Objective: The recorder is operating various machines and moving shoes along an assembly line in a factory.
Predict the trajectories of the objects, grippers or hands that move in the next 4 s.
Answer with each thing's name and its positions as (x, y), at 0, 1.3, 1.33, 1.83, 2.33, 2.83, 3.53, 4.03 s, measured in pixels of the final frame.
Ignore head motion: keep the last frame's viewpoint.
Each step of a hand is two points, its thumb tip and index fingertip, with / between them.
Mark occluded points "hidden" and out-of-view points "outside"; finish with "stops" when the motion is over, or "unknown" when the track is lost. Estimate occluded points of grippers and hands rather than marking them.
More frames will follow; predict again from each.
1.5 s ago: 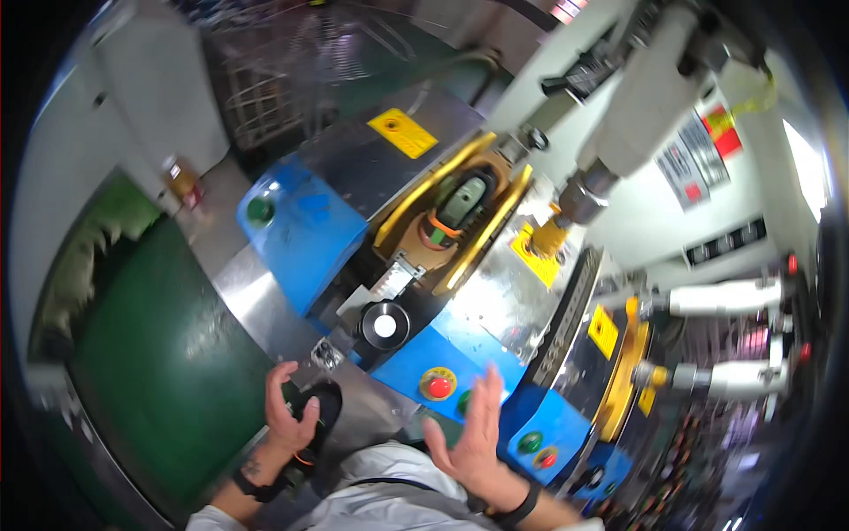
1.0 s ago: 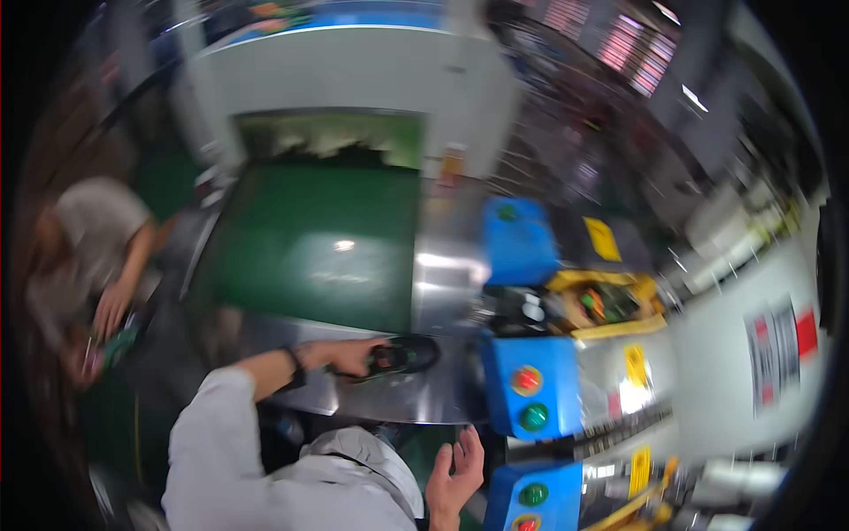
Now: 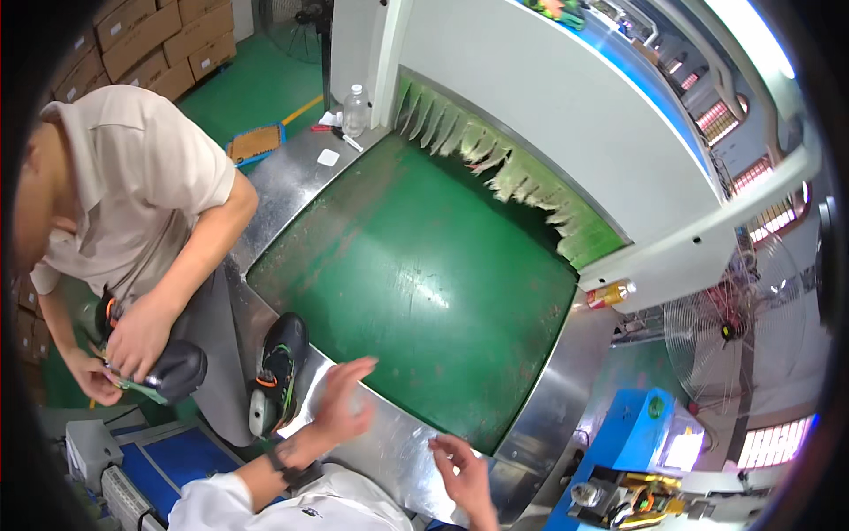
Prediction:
black sneaker with green and orange trim: hidden (447, 342) (449, 370) (528, 529) outside outside outside outside
left hand: (362, 389)/(358, 359) (403, 266)/(391, 255) (404, 267)/(392, 258) outside/(549, 510) outside outside outside outside
right hand: (440, 449)/(443, 435) (470, 354)/(480, 348) (474, 381)/(481, 377) outside outside outside outside outside

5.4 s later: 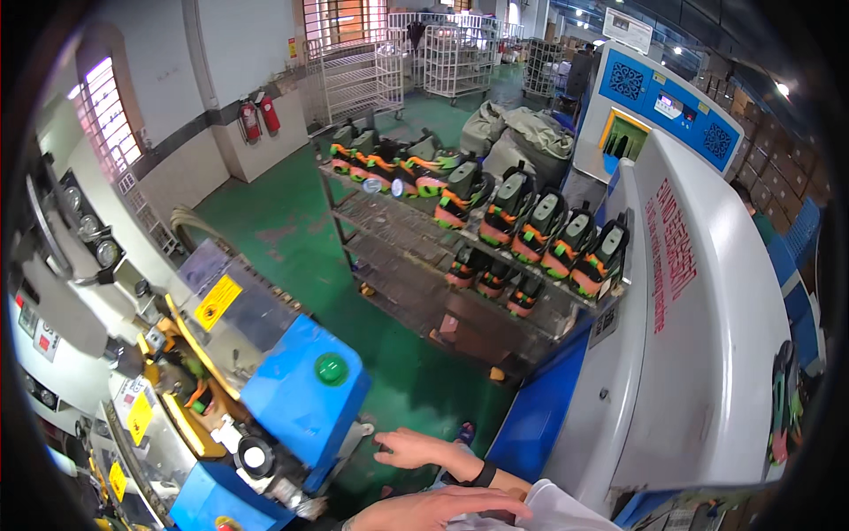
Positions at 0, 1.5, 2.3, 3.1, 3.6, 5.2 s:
left hand: outside/(521, 510) (505, 209)/(498, 184) (488, 211)/(478, 193) (491, 199)/(478, 185) (565, 254)/(564, 239) (579, 306)/(586, 300)
right hand: (379, 460)/(379, 446) (595, 265)/(623, 256) (583, 261)/(612, 255) (584, 249)/(616, 246) unknown

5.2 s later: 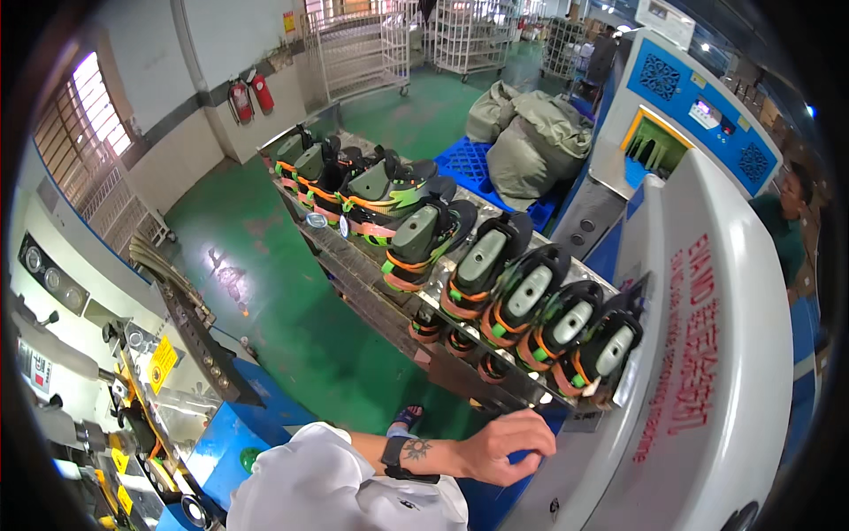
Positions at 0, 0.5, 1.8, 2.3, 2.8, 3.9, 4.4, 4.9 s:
left hand: (536, 449)/(545, 449) (472, 302)/(454, 249) (463, 306)/(452, 268) (490, 312)/(476, 262) (493, 326)/(489, 263) (503, 326)/(520, 334) (484, 331)/(504, 333) (519, 358)/(532, 326)
right hand: outside (550, 515)/(577, 520) outside (575, 373)/(619, 374) (597, 343)/(633, 346) (619, 368)/(646, 357) (633, 390)/(669, 369) (599, 365)/(643, 363)

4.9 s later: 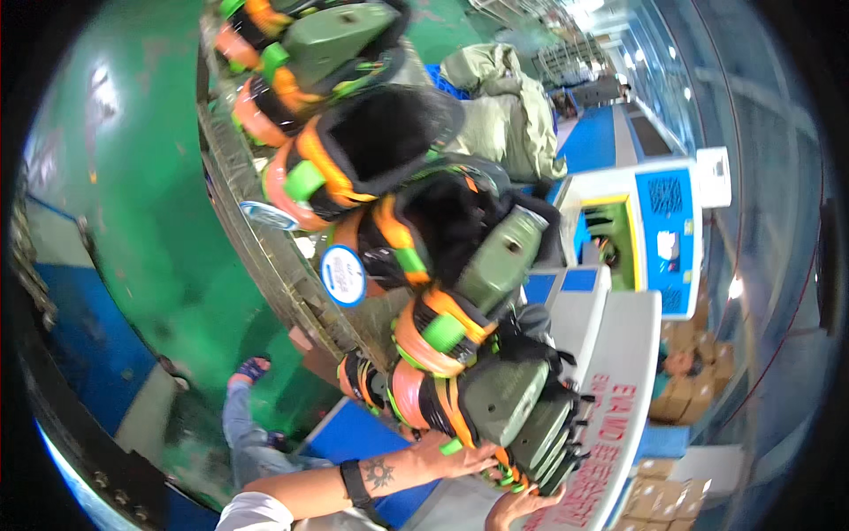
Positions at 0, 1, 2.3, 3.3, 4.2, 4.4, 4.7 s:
left hand: (482, 466)/(505, 442) outside outside outside unknown
right hand: (539, 481)/(564, 483) outside outside unknown

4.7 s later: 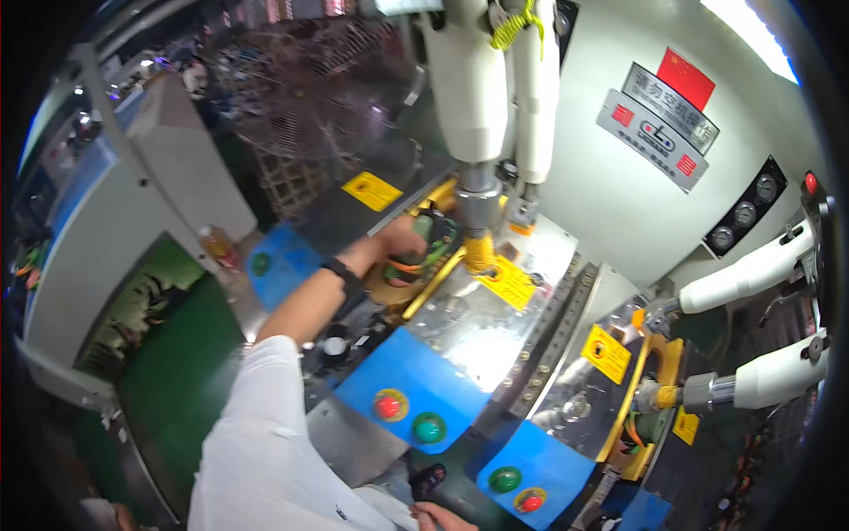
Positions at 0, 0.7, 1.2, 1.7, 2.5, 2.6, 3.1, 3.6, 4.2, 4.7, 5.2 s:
black sneaker with green and orange trim: (422, 246) (240, 399) (227, 526) stops
black sneaker with green and orange trim: hidden hidden (163, 309) (163, 309) (187, 394) (190, 440) (237, 471) (374, 417) (440, 245) stops
left hand: (419, 253)/(418, 233) (204, 457)/(200, 409) outside (183, 428)/(165, 420) (186, 395)/(178, 397) (190, 396)/(211, 399) (230, 505)/(243, 471) (345, 440)/(347, 422) (349, 451)/(342, 438) (347, 449)/(341, 438) (329, 377)/(307, 340)
right hand: (425, 518)/(423, 509) (374, 498)/(369, 489) (313, 524)/(311, 518) (202, 428)/(201, 417) (191, 399)/(194, 373) (197, 455)/(199, 416) outside/(286, 492) (397, 484)/(413, 454) (453, 225)/(460, 226) (452, 225)/(463, 224) (446, 222)/(470, 232)

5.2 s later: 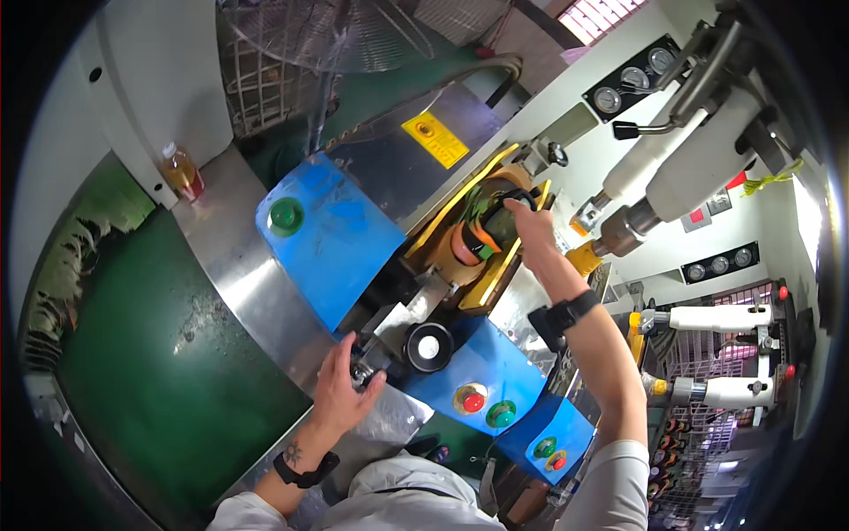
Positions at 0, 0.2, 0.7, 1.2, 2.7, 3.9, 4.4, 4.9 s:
black sneaker with green and orange trim: hidden hidden hidden hidden hidden (150, 391) (237, 519) (565, 491)
left hand: (382, 378)/(345, 331) (375, 389)/(341, 346) (381, 377)/(359, 340) (373, 382)/(359, 350) (333, 509)/(313, 492) (152, 414)/(139, 418) outside/(232, 477) (557, 523)/(551, 484)
right hand: (510, 202)/(523, 215) (492, 207)/(515, 209) (497, 216)/(521, 209) (362, 329)/(374, 278) (352, 511)/(341, 494) (156, 386)/(165, 369) outside/(340, 519) (550, 525)/(571, 512)

